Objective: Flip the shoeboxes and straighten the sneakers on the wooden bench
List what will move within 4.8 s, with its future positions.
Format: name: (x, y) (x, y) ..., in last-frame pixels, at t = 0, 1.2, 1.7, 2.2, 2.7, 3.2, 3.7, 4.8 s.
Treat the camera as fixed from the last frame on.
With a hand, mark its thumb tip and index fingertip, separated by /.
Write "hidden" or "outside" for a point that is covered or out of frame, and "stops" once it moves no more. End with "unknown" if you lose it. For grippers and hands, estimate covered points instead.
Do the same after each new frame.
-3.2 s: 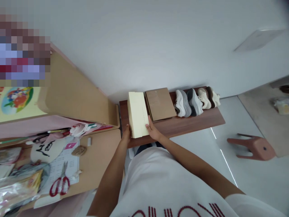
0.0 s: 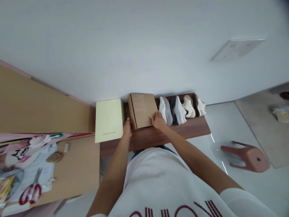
brown cardboard shoebox: (143, 110) (138, 112) (144, 111) (145, 111) (137, 111) (139, 114) stops
left hand: (130, 118)/(132, 118) (137, 123)/(132, 118) unknown
right hand: (150, 117)/(155, 111) (142, 123)/(146, 114) (151, 120)/(154, 112) (152, 122)/(154, 113) (149, 121)/(152, 113) unknown

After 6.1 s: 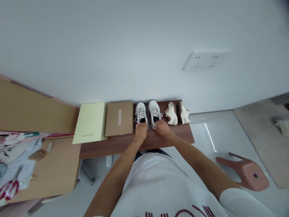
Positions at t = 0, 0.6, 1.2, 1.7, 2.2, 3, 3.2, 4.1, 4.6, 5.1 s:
left hand: (145, 128)/(146, 126) (145, 128)/(145, 126) (171, 126)/(169, 119) (172, 124)/(171, 121) (175, 123)/(173, 120) (173, 124)/(172, 122) (177, 123)/(175, 120) (149, 144)/(150, 144) (171, 133)/(168, 125) (174, 118)/(173, 118)
right hand: (155, 127)/(156, 126) (153, 128)/(154, 126) (186, 124)/(188, 118) (183, 124)/(184, 120) (184, 122)/(183, 121) (180, 124)/(179, 121) (179, 121)/(180, 119) (174, 146)/(172, 145) (180, 127)/(181, 123) unknown

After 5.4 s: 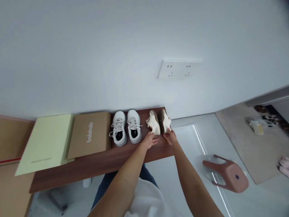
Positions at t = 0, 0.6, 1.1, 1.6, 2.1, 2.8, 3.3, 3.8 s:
brown cardboard shoebox: (89, 134) (89, 134) (89, 134) (89, 134) (89, 134) (92, 134) (73, 144) (87, 143)
white sneaker with gray sole: (119, 128) (119, 128) (120, 128) (130, 132) (128, 134) stops
white sneaker with gray sole: (134, 126) (134, 126) (135, 126) (146, 132) stops
left hand: (154, 132)/(155, 132) (154, 137)/(152, 134) (124, 140)/(123, 138) (127, 143)/(126, 143) (92, 161)/(92, 154) (72, 152)/(74, 143) (85, 169)/(81, 152) (98, 161)/(95, 153)
right hand: (168, 129)/(168, 129) (168, 135)/(172, 133) (133, 140)/(137, 139) (151, 144)/(151, 145) (136, 156)/(138, 154) (108, 143)/(113, 138) unknown

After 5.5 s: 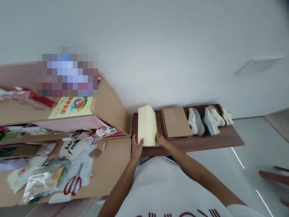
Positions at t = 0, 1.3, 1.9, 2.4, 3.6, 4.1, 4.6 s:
left hand: (142, 139)/(139, 135) (139, 137)/(137, 136) (138, 151)/(136, 148) (131, 141)/(128, 139) unknown
right hand: (155, 132)/(154, 132) (154, 137)/(155, 131) (165, 151)/(164, 150) (161, 143)/(159, 142) unknown

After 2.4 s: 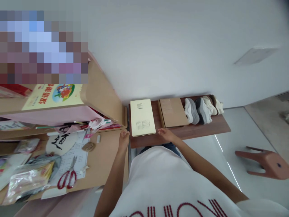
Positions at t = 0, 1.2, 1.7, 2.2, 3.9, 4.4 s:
pale yellow shoebox: (142, 118) hidden (143, 118) (142, 116) (146, 113) (147, 112)

